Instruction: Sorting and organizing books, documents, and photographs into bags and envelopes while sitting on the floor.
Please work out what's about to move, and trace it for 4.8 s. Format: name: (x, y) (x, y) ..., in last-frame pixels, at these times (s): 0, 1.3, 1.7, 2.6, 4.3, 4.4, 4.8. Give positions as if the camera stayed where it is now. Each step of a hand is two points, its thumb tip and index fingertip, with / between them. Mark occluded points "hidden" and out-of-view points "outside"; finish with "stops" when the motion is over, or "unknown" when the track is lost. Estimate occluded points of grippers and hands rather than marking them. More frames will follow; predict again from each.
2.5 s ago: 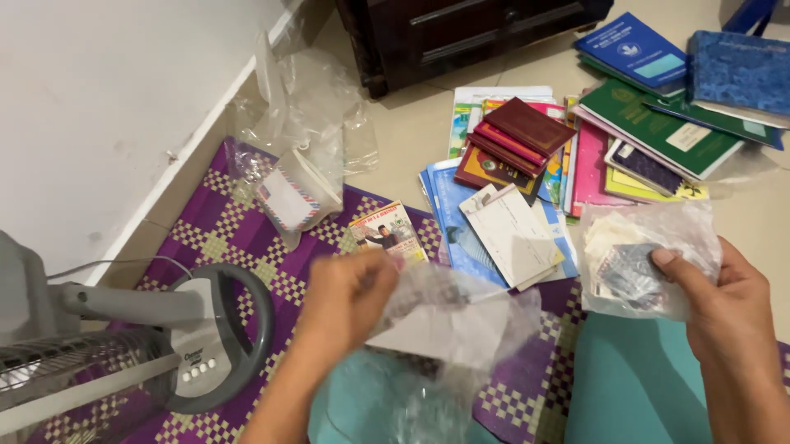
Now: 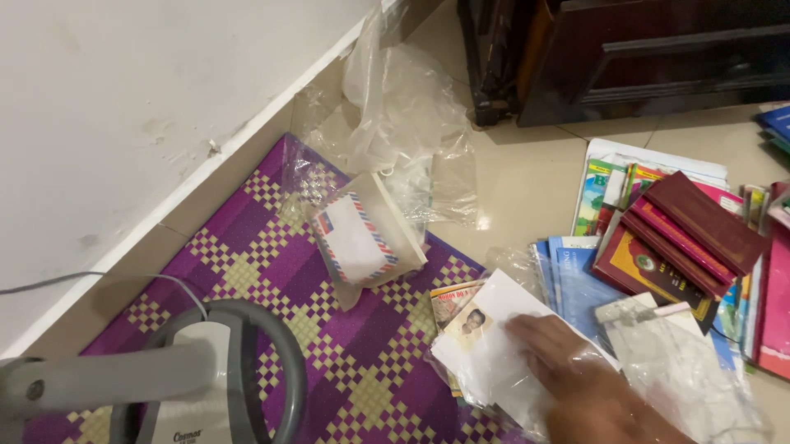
small portrait photograph: (470, 324) (470, 324) (477, 329) (478, 334) outside outside outside
clear plastic bag with white envelope: (525, 352) (536, 349) (540, 351) (542, 353) (593, 411) stops
left hand: (459, 397)/(451, 378) (442, 309)/(450, 304) stops
right hand: (532, 362)/(510, 330) (494, 346)/(495, 318) (491, 345)/(491, 315) (476, 371)/(494, 315) outside outside outside

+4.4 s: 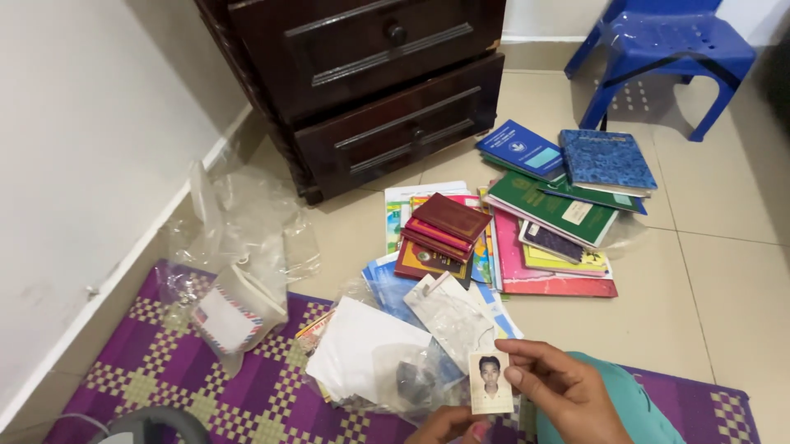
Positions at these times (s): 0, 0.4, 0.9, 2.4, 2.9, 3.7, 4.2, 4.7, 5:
small portrait photograph: (490, 381) (485, 392) (478, 394) (386, 390) stops
clear plastic bag with white envelope: (377, 356) (377, 356) (377, 356) (371, 356) (362, 357) (354, 361) (343, 361) (345, 359) (350, 358)
small translucent pouch with dark contents: (411, 377) (411, 377) (411, 377) (411, 377) (411, 377) (344, 364) (312, 362) (311, 368) (315, 368)
right hand: (515, 374)/(508, 349) (510, 384)/(500, 357) (506, 388)/(491, 359) (454, 386)/(445, 357) (418, 382)/(429, 358) (387, 374)/(385, 355) (356, 402)/(335, 367) (357, 411)/(335, 377) (355, 420)/(330, 382)

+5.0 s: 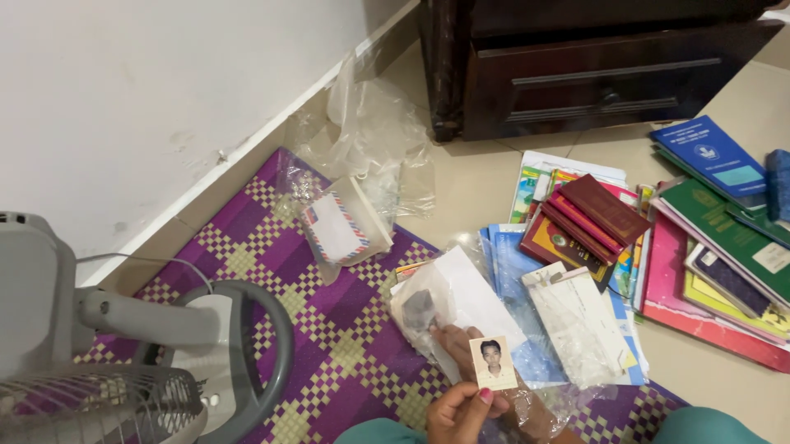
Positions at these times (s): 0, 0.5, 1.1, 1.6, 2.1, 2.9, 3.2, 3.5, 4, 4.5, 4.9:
small portrait photograph: (492, 363) (486, 360) (494, 364) (543, 379) (589, 400) (608, 411) (607, 410) (608, 411) (610, 412) (609, 412) (617, 414)
left hand: (486, 394)/(493, 392) (477, 393)/(483, 388) (487, 398)/(493, 392) (535, 416)/(541, 414) (574, 435)/(581, 429) outside/(605, 443) outside/(601, 440) outside/(600, 440) outside/(602, 442) outside/(599, 442) outside/(583, 443)
right hand: (453, 375)/(437, 329) (446, 374)/(438, 324) (516, 386)/(510, 377) outside/(593, 436) outside/(628, 441) outside outside outside outside stops

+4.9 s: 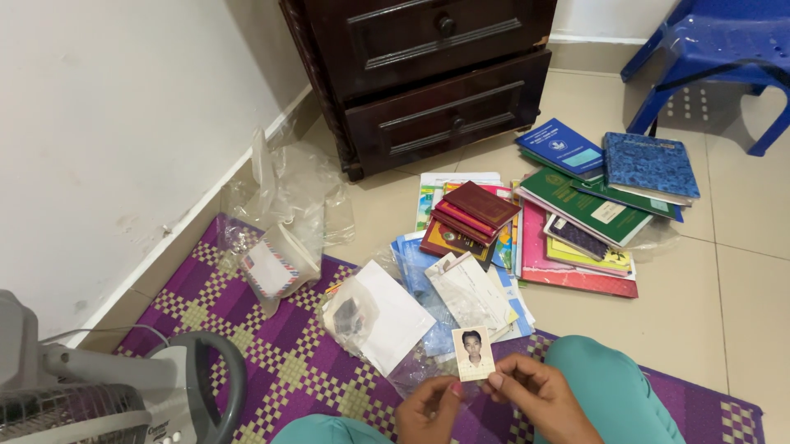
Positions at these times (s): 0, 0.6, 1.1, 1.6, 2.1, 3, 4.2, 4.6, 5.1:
small portrait photograph: (474, 353) (476, 351) (476, 351) (477, 352) (476, 351) (480, 388) (371, 285) (369, 283) (378, 284)
left hand: (457, 391)/(461, 385) (446, 388)/(408, 335) (474, 402)/(431, 337) (447, 387)/(429, 367) (440, 383)/(434, 377) (432, 373)/(426, 371) (439, 385)/(433, 388) (445, 392)/(436, 390) (375, 354)/(357, 358)
right hand: (496, 379)/(488, 379) (499, 375)/(491, 377) (499, 374)/(491, 375) (499, 374)/(492, 376) (498, 373)/(490, 376) (503, 397)/(508, 407) (383, 295)/(389, 295) (437, 353)/(432, 332) (500, 337)/(506, 336)

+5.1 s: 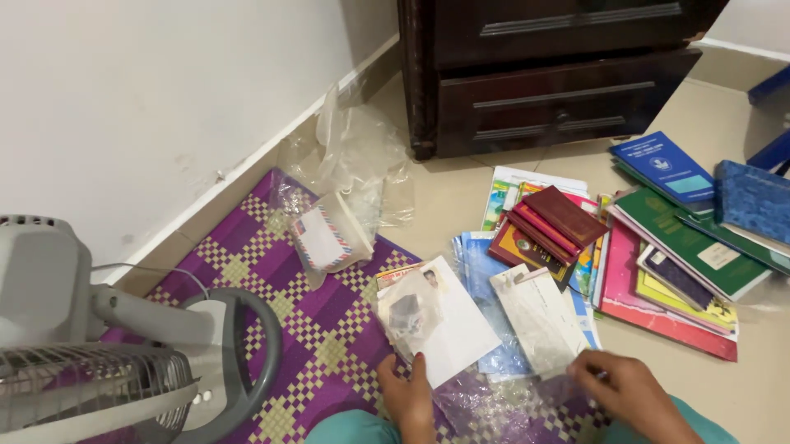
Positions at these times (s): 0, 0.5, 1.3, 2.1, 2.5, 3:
small portrait photograph: (431, 279) (425, 279) (331, 286) stops
clear plastic bag with white envelope: (448, 331) (447, 322) (321, 335) (365, 299) stops
small translucent pouch with dark contents: (407, 312) (404, 310) (290, 319) (300, 309) stops
stack of white paper slips: (539, 319) (539, 319) (539, 319) (526, 327) (499, 343) (498, 338)
left hand: (423, 356)/(400, 355) (430, 350)/(431, 348) (283, 356)/(271, 344) (486, 357)/(473, 338) (474, 348)/(471, 342) (462, 334)/(476, 336)
right hand: (571, 371)/(576, 369) (554, 358)/(562, 334) (560, 354)/(562, 335) (528, 342)/(549, 305) (520, 337)/(527, 323) (521, 331)/(516, 322)

